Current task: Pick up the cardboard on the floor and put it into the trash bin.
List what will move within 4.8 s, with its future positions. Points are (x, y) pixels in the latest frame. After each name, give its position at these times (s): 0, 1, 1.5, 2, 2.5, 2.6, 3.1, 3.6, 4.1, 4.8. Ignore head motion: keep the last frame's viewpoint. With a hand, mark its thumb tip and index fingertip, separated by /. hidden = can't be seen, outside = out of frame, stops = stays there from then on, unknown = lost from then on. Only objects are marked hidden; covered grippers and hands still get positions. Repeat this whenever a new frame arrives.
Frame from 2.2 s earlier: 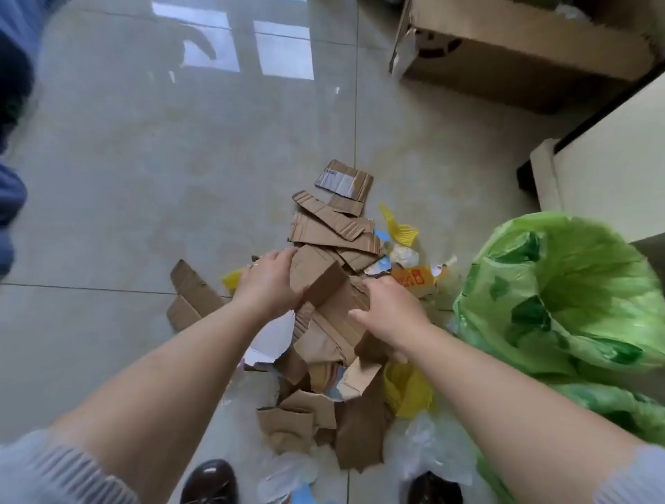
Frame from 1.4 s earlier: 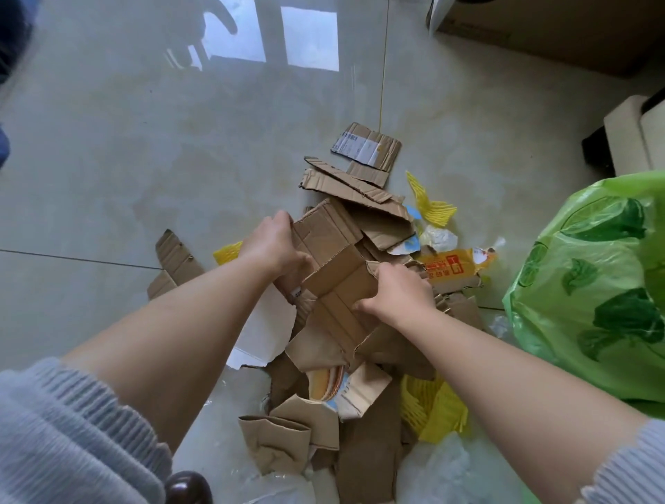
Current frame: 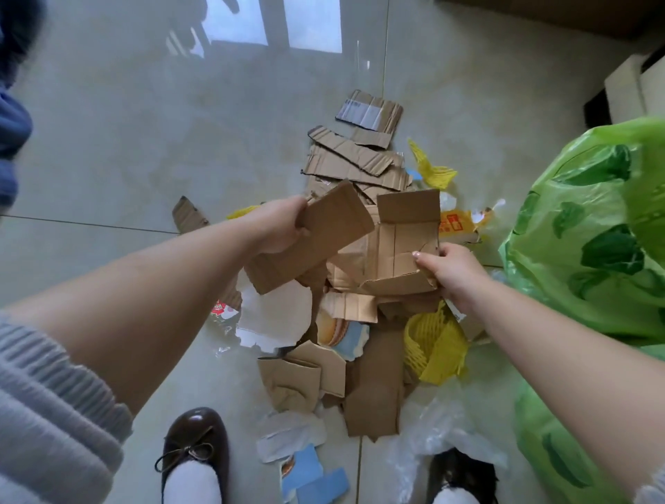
flat brown cardboard piece with a tab: (312, 237) (491, 84) outside outside outside outside (650, 209) stops
folded cardboard box piece with flaps: (400, 244) (661, 186) outside outside (648, 216) (652, 215) outside stops
L-shaped creased cardboard piece: (189, 216) (189, 216) (189, 216) (189, 216) (189, 216) (189, 216) (189, 216) (189, 216) (203, 247) (168, 180)
torn white paperboard piece: (274, 314) (274, 314) (274, 314) (274, 314) (274, 314) (274, 314) (274, 314) (274, 314) (274, 314) (311, 233)
left hand: (309, 226)/(304, 212) (552, 102)/(551, 66) outside outside outside outside (593, 136)/(556, 94) (218, 247)/(216, 229) (205, 248)/(175, 251) (162, 179)/(155, 178)
right hand: (412, 252)/(416, 257) outside outside outside outside outside (646, 196)/(656, 125) (379, 268)/(386, 236) (313, 269)/(311, 226) (317, 231)/(317, 224)

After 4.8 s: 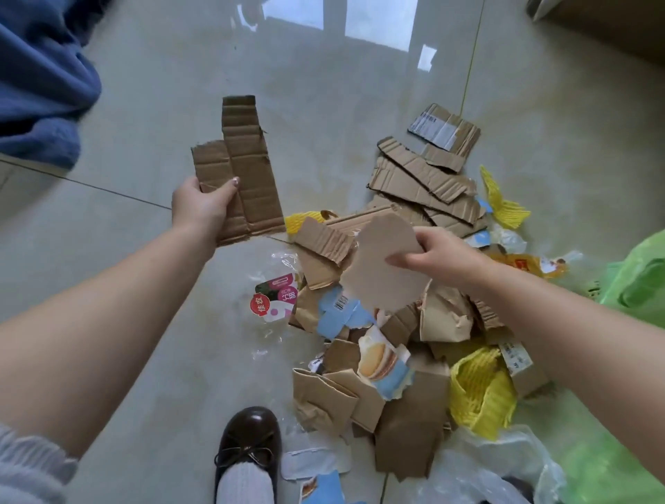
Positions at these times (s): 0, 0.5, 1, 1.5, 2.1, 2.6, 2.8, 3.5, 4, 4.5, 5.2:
L-shaped creased cardboard piece: (239, 177) (357, 254) (354, 244) (346, 221) (370, 243) (404, 231) (464, 204) outside outside outside outside
torn white paperboard piece: (384, 262) (495, 279) (468, 291) (538, 306) (507, 315) (539, 336) (615, 340) outside outside hidden hidden
left hand: (237, 176)/(228, 173) (357, 244)/(351, 228) (351, 232)/(338, 208) (351, 215)/(337, 207) (379, 242)/(360, 232) (413, 226)/(394, 214) (459, 206)/(443, 186) outside outside outside (532, 246)/(496, 207)
right hand: (387, 258)/(386, 249) (500, 272)/(504, 272) (472, 279)/(488, 267) (543, 297)/(542, 297) (509, 308)/(513, 304) (540, 326)/(547, 317) (614, 325)/(630, 308) outside outside outside outside

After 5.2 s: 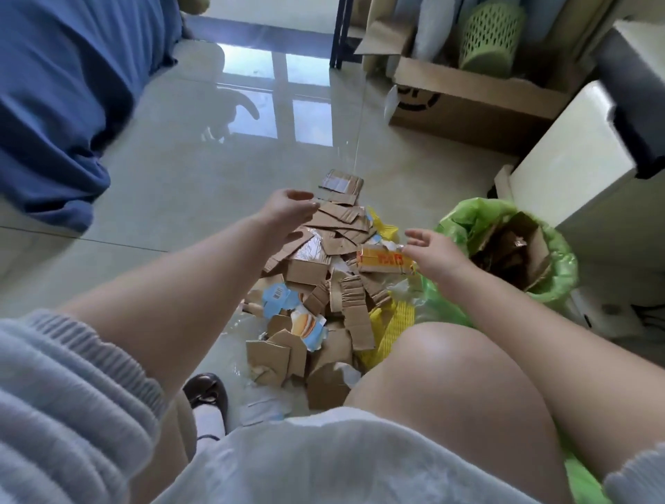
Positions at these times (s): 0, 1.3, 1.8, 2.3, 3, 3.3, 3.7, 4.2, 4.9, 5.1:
bunch of taped brown cardboard pieces: (306, 260) (302, 244) (310, 256) (312, 257) (301, 263) (306, 271) (305, 277) (302, 267) (308, 163) (349, 151)
bunch of cardboard strips and tan paperboard: (351, 307) (357, 277) (378, 259) (379, 260) (372, 280) (365, 284) (359, 287) (368, 277) (414, 220) (445, 214)
orange printed packaging piece: (382, 259) (382, 259) hidden hidden (395, 315) (389, 320) (384, 322) (388, 317) (400, 277) (427, 277)
large yellow foam net: (389, 330) (389, 330) (389, 330) (389, 330) (389, 330) (389, 330) (389, 330) (389, 330) (382, 297) (389, 301)
left hand: (322, 205)/(317, 198) (291, 234)/(288, 238) (307, 252)/(301, 248) (312, 243)/(300, 243) (296, 263)/(295, 265) (304, 265)/(299, 265) (306, 272)/(296, 270) (300, 263)/(289, 259) (306, 170)/(294, 163) (348, 156)/(336, 150)
right hand: (397, 247)/(403, 231) (356, 275)/(357, 272) (381, 259)/(383, 254) (385, 261)/(388, 252) (368, 275)/(372, 276) (364, 281)/(367, 281) (356, 286)/(361, 284) (365, 275)/(370, 272) (410, 221)/(413, 219) (441, 214)/(436, 215)

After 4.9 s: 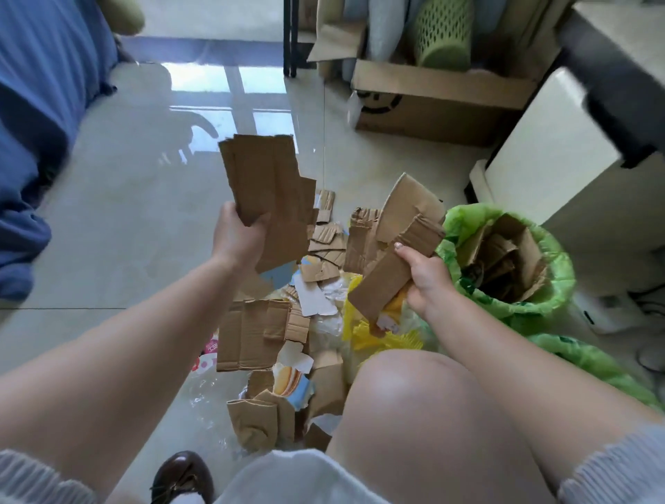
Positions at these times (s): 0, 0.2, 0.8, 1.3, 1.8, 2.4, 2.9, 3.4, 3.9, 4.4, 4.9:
bunch of taped brown cardboard pieces: (268, 200) (312, 182) (324, 121) (321, 125) (360, 136) (304, 125) (258, 153) (374, 145) (500, 191) (491, 241) (474, 244)
bunch of cardboard strips and tan paperboard: (395, 249) (423, 240) (469, 126) (443, 166) (481, 173) (455, 197) (437, 178) (570, 144) (549, 211) (508, 246) (506, 253)
orange printed packaging piece: (390, 312) (420, 310) (467, 229) (434, 262) (458, 254) (448, 275) (420, 268) (567, 240) (553, 284) (541, 286) (528, 289)
large yellow foam net: (372, 330) (380, 334) (386, 348) (382, 343) (388, 354) stops
left hand: (266, 209)/(252, 202) (311, 190)/(297, 183) (323, 138)/(308, 130) (322, 141)/(307, 127) (360, 154)/(344, 147) (307, 146)/(292, 142) (261, 174)/(249, 169) (376, 161)/(362, 155) (502, 214)/(500, 197) (489, 251)/(501, 230) (312, 233)/(313, 220)
right hand: (391, 247)/(394, 245) (424, 238)/(417, 238) (484, 114)/(459, 134) (459, 164)/(445, 183) (504, 172)/(477, 192) (484, 195)/(472, 176) (464, 180)/(448, 192) (615, 140)/(576, 172) (559, 230)/(548, 239) (512, 262)/(517, 245) (454, 207)/(459, 176)

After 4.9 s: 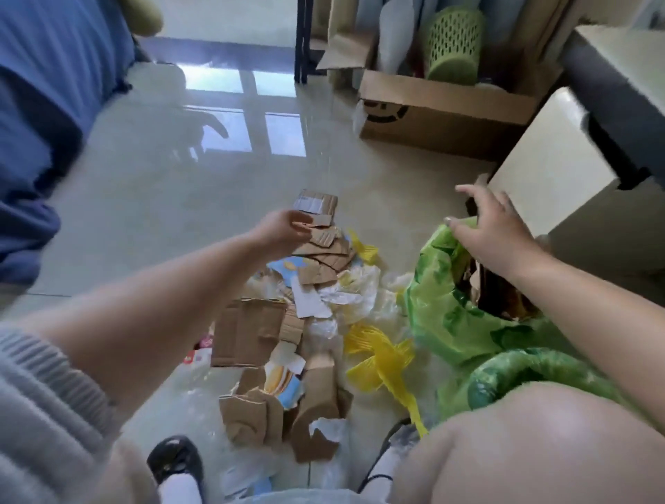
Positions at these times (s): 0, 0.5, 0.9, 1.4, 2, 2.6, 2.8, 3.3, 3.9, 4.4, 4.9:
square flattened cardboard with flaps: (249, 333) (249, 333) (249, 333) (233, 300) (265, 229) (299, 233) (296, 232) (272, 216) (251, 227) (247, 221) (289, 165)
long creased brown cardboard piece: (315, 407) (315, 407) (313, 388) (313, 348) (340, 238) (340, 245) (337, 244) (344, 217) (319, 205) (326, 205) (381, 162)
cardboard piece with white shipping label: (316, 204) (316, 204) (316, 204) (316, 204) (316, 204) (316, 204) (316, 204) (316, 204) (301, 201) (310, 196) (362, 140)
pair of long corrugated cardboard strips: (322, 241) (322, 241) (322, 241) (322, 241) (322, 241) (316, 233) (315, 230) (310, 224) (291, 227) (288, 223) (329, 177)
left hand: (310, 236)/(312, 223) (241, 288)/(249, 275) (255, 317)/(262, 293) (226, 286)/(224, 282) (247, 225)/(249, 222) (290, 227)/(282, 228) (289, 221)/(279, 228) (262, 208)/(256, 211) (239, 219)/(235, 221) (237, 212)/(226, 218) (279, 158)/(271, 157)
right hand: (449, 219)/(456, 188) (308, 333)/(315, 319) (313, 366)/(338, 351) (325, 323)/(327, 320) (359, 213)/(359, 216) (337, 230)/(342, 232) (335, 232)/(338, 232) (351, 201)/(353, 202) (318, 193)/(328, 193) (330, 193)/(335, 193) (393, 155)/(393, 152)

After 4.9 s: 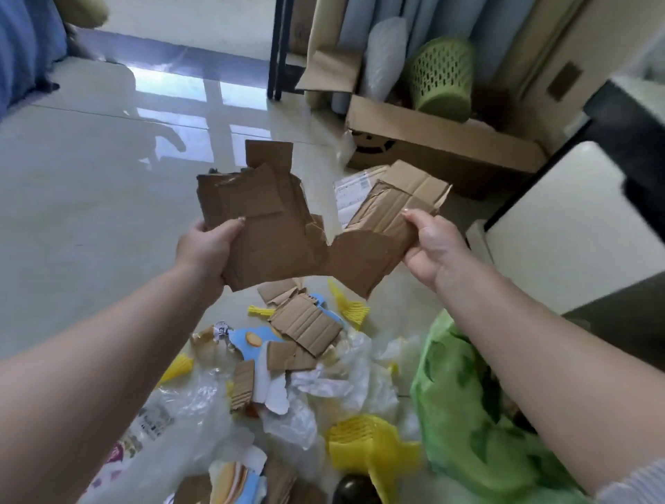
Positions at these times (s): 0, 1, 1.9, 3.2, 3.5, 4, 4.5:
square flattened cardboard with flaps: (258, 223) (480, 299) (545, 337) (503, 336) (503, 336) hidden hidden
long creased brown cardboard piece: (387, 227) (551, 345) (534, 343) (524, 320) (524, 320) (524, 320) hidden
cardboard piece with white shipping label: (359, 194) (574, 329) hidden hidden hidden (495, 301) hidden
pair of long corrugated cardboard strips: (315, 244) (553, 383) hidden hidden hidden hidden hidden
left hand: (243, 214)/(232, 211) (479, 298)/(481, 273) (612, 354)/(549, 306) (393, 322)/(366, 277) (279, 315)/(268, 284) (288, 343)/(292, 325) (278, 347)/(278, 336)
right hand: (398, 214)/(398, 209) (613, 361)/(601, 369) (550, 350)/(541, 344) (543, 360)/(545, 309) (363, 357)/(360, 322) (311, 327)/(322, 315) (314, 311)/(321, 306)

